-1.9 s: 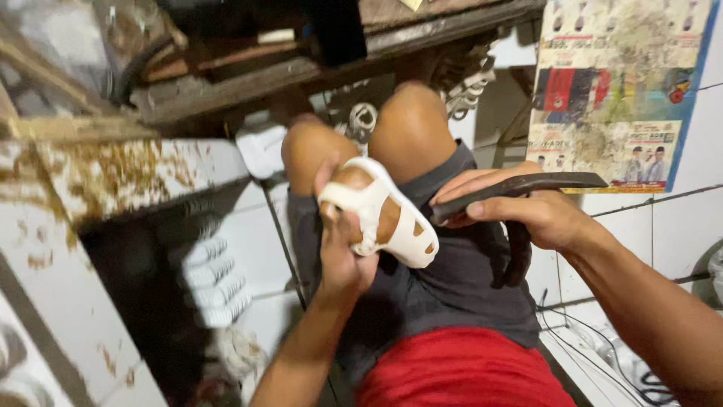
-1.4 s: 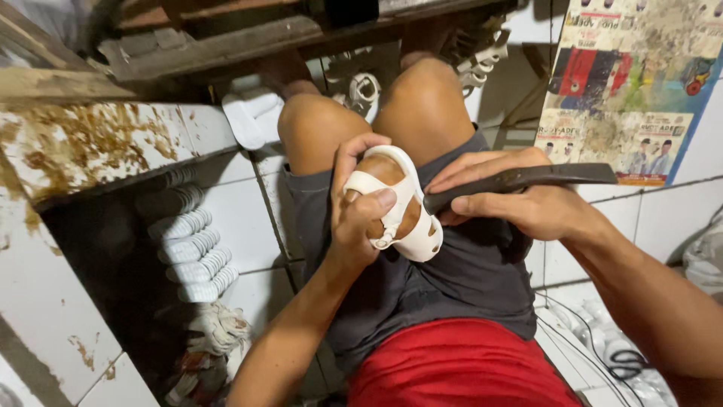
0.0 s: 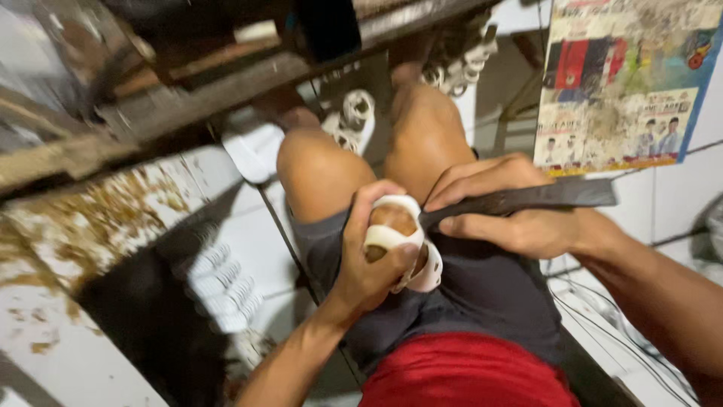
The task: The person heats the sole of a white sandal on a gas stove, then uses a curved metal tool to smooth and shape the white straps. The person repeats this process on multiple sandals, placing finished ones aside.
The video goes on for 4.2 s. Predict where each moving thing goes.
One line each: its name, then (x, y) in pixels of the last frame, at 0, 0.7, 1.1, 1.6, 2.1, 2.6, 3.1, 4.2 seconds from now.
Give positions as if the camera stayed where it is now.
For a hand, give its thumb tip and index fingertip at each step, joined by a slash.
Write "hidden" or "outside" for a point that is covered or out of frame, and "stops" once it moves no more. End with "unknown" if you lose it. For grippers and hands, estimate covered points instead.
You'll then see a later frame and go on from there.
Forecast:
white sandal on a wooden last: (401, 240) (410, 254) (437, 237) (401, 224) (433, 291) (437, 265) (414, 197) (488, 255)
curved dark metal cobbler's hammer: (520, 206) (600, 110) (605, 133) stops
left hand: (412, 250)/(396, 198) (388, 265)/(383, 185) (474, 275)/(407, 181) (452, 268)/(401, 163) (474, 335)/(446, 261) (344, 234)/(369, 166) (427, 205)/(412, 149) (526, 303)/(480, 246)
right hand: (456, 225)/(434, 215) (583, 98)/(597, 75) (523, 191)/(541, 117) (421, 252)/(432, 222) (458, 332)/(424, 227) (445, 317)/(468, 316) (424, 195)/(396, 125) (472, 251)/(537, 242)

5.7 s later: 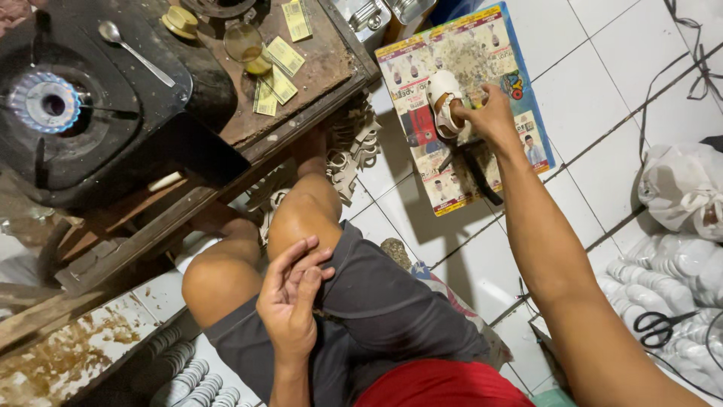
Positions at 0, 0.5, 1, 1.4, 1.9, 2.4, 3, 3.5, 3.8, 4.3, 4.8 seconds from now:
white sandal on a wooden last: (448, 105) (420, 89) (236, 299) (239, 331) (197, 353) outside hidden hidden hidden hidden hidden
left hand: (312, 270)/(302, 244) (323, 259)/(316, 235) (221, 314)/(229, 247) (233, 369)/(169, 328) (187, 388)/(126, 350) outside outside unknown
right hand: (452, 111)/(481, 83) (436, 116)/(404, 107) (317, 308)/(289, 247) (299, 298)/(264, 270) (247, 308)/(210, 281) (275, 206)/(257, 189) (224, 192)/(236, 127) (198, 164)/(225, 108) (199, 162)/(227, 107) (223, 128)/(196, 64) (223, 140)/(190, 73)

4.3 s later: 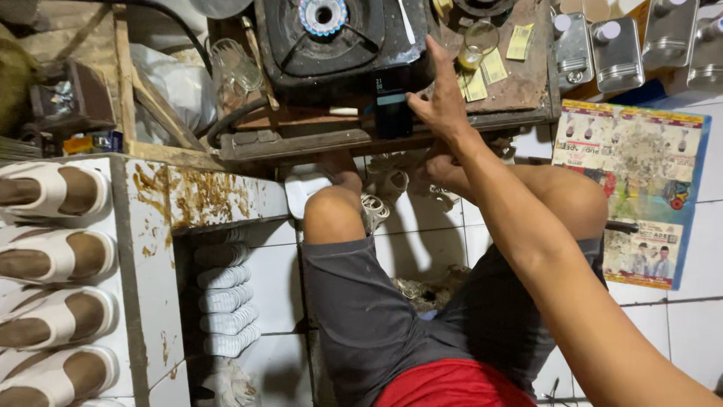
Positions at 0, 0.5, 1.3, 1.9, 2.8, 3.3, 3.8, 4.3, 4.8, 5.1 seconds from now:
white sandal upper on a wooden last: hidden (352, 238) (363, 236) (367, 233) (459, 254) (531, 147) (533, 150) (514, 148) (488, 147) (488, 148)
white rubber sole: hidden hidden hidden hidden hidden (311, 194) (307, 193) (284, 204) outside outside
left hand: (94, 371)/(94, 323) (337, 223)/(347, 192) (362, 226)/(363, 192) (367, 226)/(366, 191) (476, 317)/(465, 263) (311, 181)/(293, 178) (311, 201)/(291, 201) (286, 200)/(283, 187) outside outside
right hand: (408, 95)/(431, 37) (401, 104)/(423, 41) (410, 107)/(432, 48) (403, 106)/(423, 51) (482, 225)/(448, 236) (585, 128)/(536, 124) (588, 130)/(538, 122) (563, 124)/(508, 113) (520, 125)/(474, 113) (523, 126)/(484, 109)

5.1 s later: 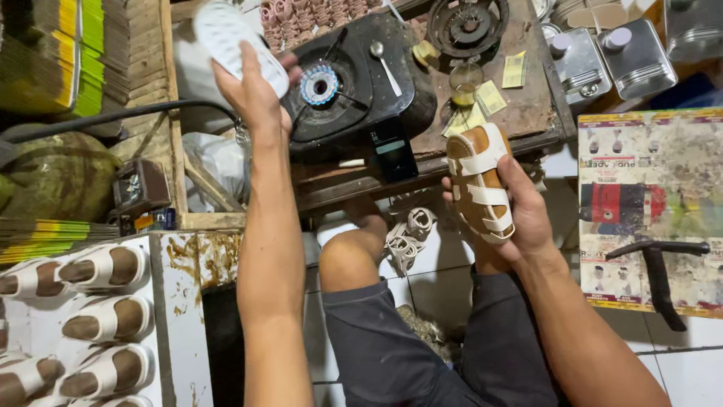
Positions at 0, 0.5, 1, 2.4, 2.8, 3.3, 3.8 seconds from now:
white sandal upper on a wooden last: (480, 183) (486, 182) (484, 169) (322, 69) (430, 104) (460, 286) (416, 315)
white rubber sole: (241, 50) (282, 53) (334, 79) (433, 214) (372, 257) (385, 303) (391, 306)
left hand: (250, 41)/(227, 34) (289, 50)/(228, 19) (349, 95)/(322, 68) (431, 201)/(435, 169) (342, 238)/(367, 204) (343, 292)/(363, 245) (364, 307)/(378, 261)
right hand: (509, 158)/(471, 146) (524, 153)/(475, 147) (505, 132)/(466, 135) (310, 77)/(300, 65) (441, 74)/(408, 79) (452, 307)/(463, 250) (406, 349)/(429, 282)

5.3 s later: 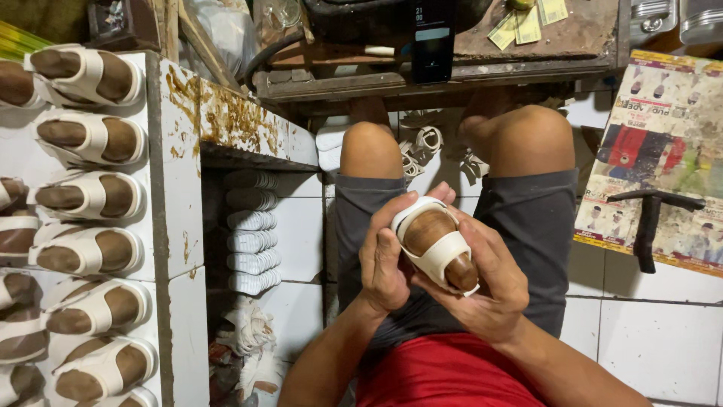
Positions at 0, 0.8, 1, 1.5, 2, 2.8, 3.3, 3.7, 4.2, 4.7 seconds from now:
white sandal upper on a wooden last: (438, 249) (464, 254) (467, 286) (518, 291) (484, 332) (474, 345) (438, 280) (415, 205) (447, 143) (455, 201)
white rubber sole: (416, 220) (436, 231) (455, 245) (493, 255) (479, 287) (468, 303) (463, 270) (439, 198) (446, 161) (463, 209)
left hand: (385, 234)/(414, 197) (389, 238)/(405, 185) (417, 221)/(447, 211) (457, 318)/(483, 249) (452, 294)/(478, 285) (442, 311)/(468, 305) (426, 273)/(434, 212) (441, 211)/(422, 153) (461, 168)/(454, 121) (480, 234)/(471, 172)
right hand: (414, 277)/(462, 223) (442, 285)/(481, 229) (472, 297)/(475, 270) (567, 290)/(568, 235) (495, 330)/(509, 287) (474, 345)/(494, 300) (464, 333)/(458, 263) (445, 269)/(477, 214) (463, 173)/(473, 140) (498, 202)/(460, 206)

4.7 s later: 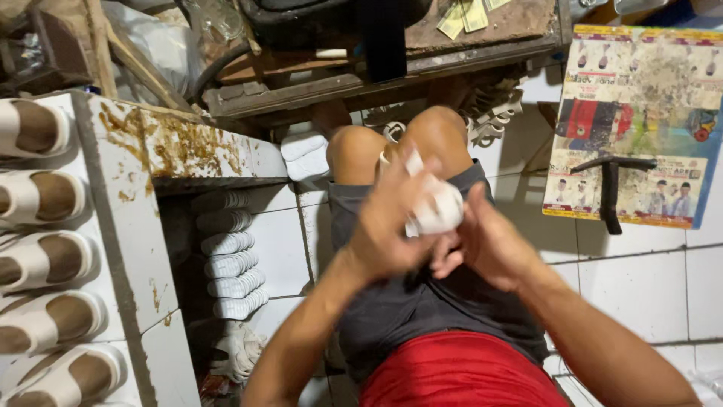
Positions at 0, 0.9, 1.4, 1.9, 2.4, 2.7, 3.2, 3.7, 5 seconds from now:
curved dark metal cobbler's hammer: (610, 179) (610, 179) (610, 179) (610, 179) (613, 170) (572, 200) (527, 199) (535, 236) (553, 264)
white sandal upper on a wooden last: (429, 201) (417, 270) (428, 256) (465, 236) (417, 224) (418, 225) (420, 226) (416, 220) (441, 312)
white rubber sole: (438, 208) (434, 251) (432, 231) (453, 213) (439, 213) (441, 216) (441, 219) (440, 214) (461, 298)
left hand: (458, 233)/(441, 174) (424, 293)/(416, 221) (466, 301)/(417, 212) (458, 246)/(442, 202) (389, 200)/(405, 170) (403, 214)/(417, 176) (409, 213)/(424, 185) (395, 204)/(415, 174) (442, 305)/(462, 274)
right hand: (471, 194)/(435, 202) (454, 254)/(444, 231) (447, 306)/(465, 223) (486, 269)/(480, 198) (592, 167)/(606, 146) (561, 180)/(527, 170) (475, 219)/(457, 206) (492, 246)/(471, 232) (536, 250)/(494, 247)

